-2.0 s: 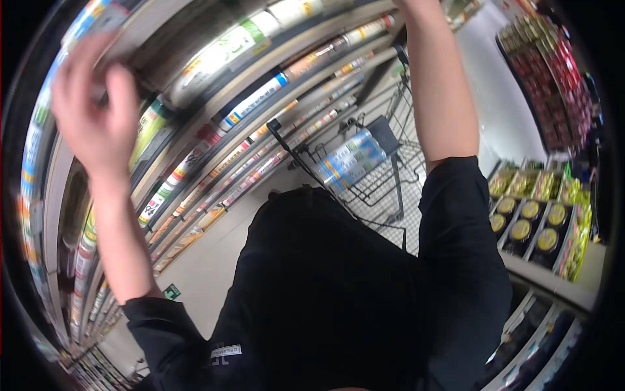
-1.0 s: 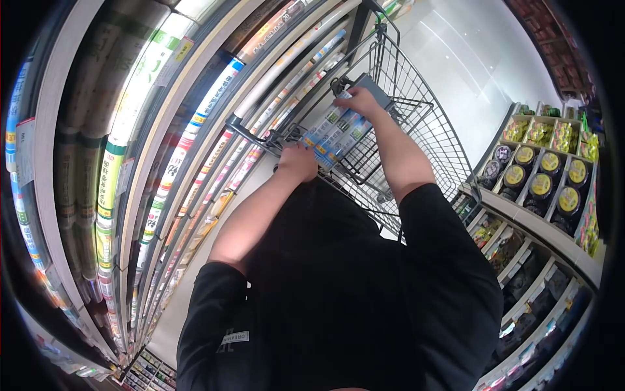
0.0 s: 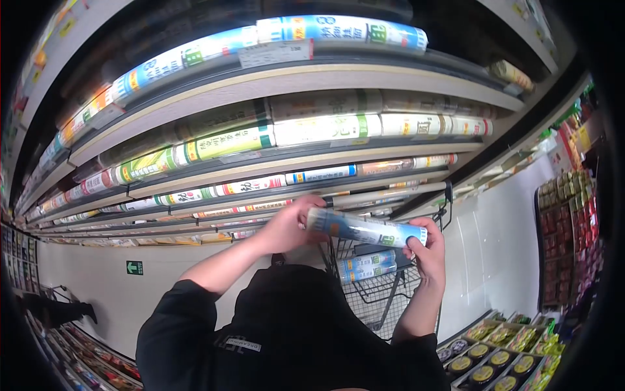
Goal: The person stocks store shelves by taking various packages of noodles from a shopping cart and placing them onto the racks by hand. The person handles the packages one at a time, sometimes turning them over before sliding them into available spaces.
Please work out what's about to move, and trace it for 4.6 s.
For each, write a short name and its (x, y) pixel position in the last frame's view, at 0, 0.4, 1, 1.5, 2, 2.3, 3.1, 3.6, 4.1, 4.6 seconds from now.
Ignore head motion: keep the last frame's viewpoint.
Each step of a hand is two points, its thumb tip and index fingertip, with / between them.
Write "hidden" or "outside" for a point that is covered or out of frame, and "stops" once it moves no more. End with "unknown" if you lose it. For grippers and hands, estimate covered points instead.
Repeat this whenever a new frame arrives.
blue and white noodle package: (366, 230) (140, 94) (123, 51) (140, 42) hidden hidden hidden hidden hidden hidden
blue and white noodle package: (367, 261) (367, 261) (367, 261) (367, 261) (367, 261) (367, 261) (368, 264) (384, 265) (371, 183) (367, 4)
left hand: (322, 239)/(323, 204) (152, 127)/(122, 83) (117, 77)/(102, 61) (115, 72)/(116, 56) (127, 74)/(116, 67) (313, 237)/(320, 232) (349, 268)/(349, 258) (361, 282)/(361, 265) (318, 199)/(323, 161) (304, 12)/outside
right hand: (408, 238)/(414, 221) (319, 101)/(326, 38) (228, 28)/outside (229, 20)/(252, 8) (254, 17)/outside (401, 217)/(396, 204) (383, 255)/(394, 250) (401, 247)/(408, 248) (423, 204)/(443, 171) (432, 30)/(445, 18)

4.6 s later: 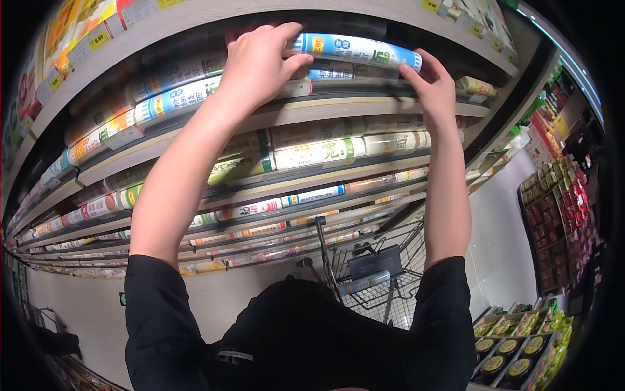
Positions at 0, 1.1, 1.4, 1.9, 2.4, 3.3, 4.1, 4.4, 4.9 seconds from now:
blue and white noodle package: (365, 282) (365, 282) (370, 280) (363, 286) (373, 264) (212, 64) (202, 67) (214, 65) hidden
wire shopping cart: (381, 283) (381, 283) (381, 283) (381, 283) (381, 283) (381, 283) (381, 283) (381, 283) (395, 288)
left hand: (309, 59)/(296, 33) (334, 170)/(345, 169) (352, 279)/(355, 272) (347, 293)/(351, 278) (356, 277)/(354, 261) (152, 106)/(133, 97) (140, 89)/(131, 97) (150, 90)/(132, 91) (241, 314)/(243, 310)
right hand: (402, 65)/(413, 52) (440, 150)/(437, 150) (394, 256)/(396, 257) (381, 272)/(390, 273) (397, 253)/(397, 249) (292, 59)/(311, 38) (257, 54)/(279, 63) (273, 61)/(283, 54) (341, 281)/(348, 274)

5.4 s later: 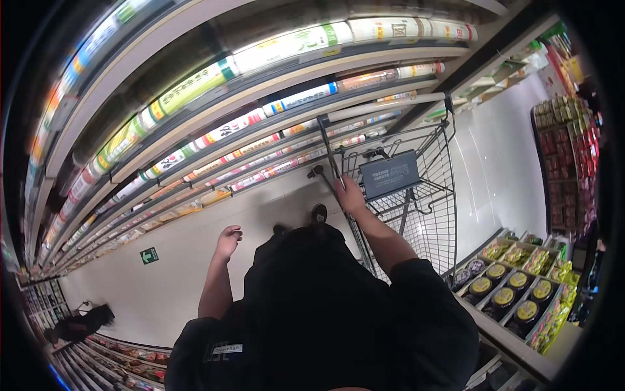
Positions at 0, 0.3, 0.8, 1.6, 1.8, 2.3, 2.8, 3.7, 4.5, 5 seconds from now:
wire shopping cart: (402, 203) (388, 214) (347, 244) (281, 243) (267, 245) (238, 249) (200, 274) (162, 281) (150, 277) (142, 283)
left hand: (238, 235)/(239, 229) (244, 271)/(247, 267) (234, 321)/(236, 321) (234, 330)/(235, 329) (203, 322)/(206, 320) (177, 308)/(180, 307) (158, 303)/(162, 302) (148, 306)/(151, 307) (123, 273)/(125, 273) (118, 268)/(120, 267)
right hand: (336, 182)/(340, 180) (330, 193)/(335, 195) (294, 234)/(306, 230) (238, 241)/(251, 236) (227, 240)/(240, 235) (204, 244)/(215, 243) (173, 262)/(186, 261) (148, 275)/(155, 274) (136, 271)/(141, 269) (130, 272)/(134, 270)

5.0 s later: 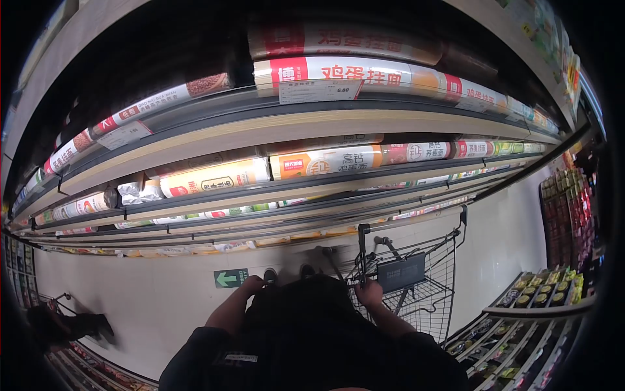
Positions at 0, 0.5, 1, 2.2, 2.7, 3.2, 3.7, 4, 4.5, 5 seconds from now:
wire shopping cart: (408, 288) (389, 290) (376, 292) (355, 299) stops
pale yellow noodle package: (207, 159) (207, 159) (207, 159) (194, 159) (187, 168) (232, 238) (335, 288) (349, 289) (346, 290) (343, 289)
left hand: (264, 287)/(262, 286) (235, 282)/(236, 284) (234, 264)/(237, 260) (158, 182)/(148, 145) (155, 191)/(147, 154) (193, 254)/(192, 239) (303, 299)/(318, 276) (322, 298)/(331, 281) (323, 305)/(327, 286) (324, 301)/(323, 284)
right hand: (357, 285)/(361, 282) (343, 282)/(347, 280) (324, 280)/(335, 286) (230, 172)/(229, 147) (231, 172)/(234, 150) (282, 233)/(266, 216) (363, 297)/(356, 280) (373, 300)/(368, 284) (367, 293)/(359, 277) (361, 290)/(356, 276)

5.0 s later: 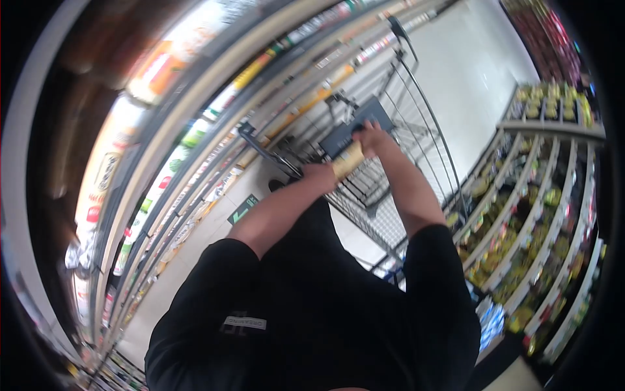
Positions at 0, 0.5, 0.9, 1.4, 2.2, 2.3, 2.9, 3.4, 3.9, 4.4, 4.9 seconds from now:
pale yellow noodle package: (105, 166) (105, 166) (105, 166) (109, 162) (105, 158) (104, 154) (103, 157) (110, 198) (270, 148) (347, 145) (347, 142)
left hand: (336, 186)/(323, 167) (294, 196)/(297, 178) (95, 230)/(71, 217) (101, 228)/(69, 192) (85, 231)/(58, 195) (80, 236)/(56, 201) (73, 244)/(59, 222) (89, 284)/(75, 256) (227, 218)/(196, 182) (324, 192)/(310, 157) (327, 176)/(314, 154)
right hand: (368, 151)/(354, 139) (315, 143)/(309, 124) (154, 169)/(131, 156) (137, 178)/(95, 162) (118, 167)/(87, 147) (119, 164)/(87, 140) (110, 173)/(87, 141) (112, 212)/(44, 172) (331, 114)/(318, 101) (375, 119)/(374, 124) (356, 110)/(365, 112)

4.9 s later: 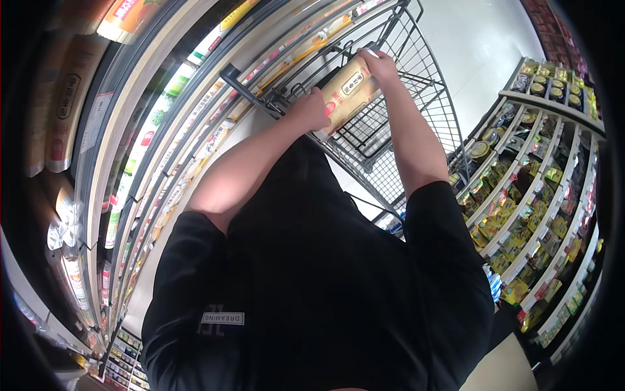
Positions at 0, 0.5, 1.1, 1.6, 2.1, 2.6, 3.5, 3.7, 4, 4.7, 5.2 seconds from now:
pale yellow noodle package: (66, 210) (66, 210) (66, 210) (66, 210) (64, 208) (58, 231) (135, 207) (184, 165) (285, 132) (349, 116) (349, 117)
left hand: (326, 121)/(311, 98) (317, 117)/(305, 100) (316, 117)/(311, 114) (143, 161)/(135, 155) (57, 213)/(55, 235) (70, 241)/(44, 255) (111, 249)/(100, 204) (167, 199)/(144, 156) (253, 175)/(247, 119) (330, 148)/(320, 123) (342, 144)/(323, 123)
right hand: (358, 52)/(367, 57) (351, 58)/(361, 61) (350, 61)/(360, 63) (254, 117)/(243, 99) (51, 225)/(53, 205) (38, 244)/(49, 238) (182, 230)/(134, 184) (229, 196)/(198, 147) (328, 140)/(311, 102) (384, 115)/(355, 95) (379, 116)/(360, 98)

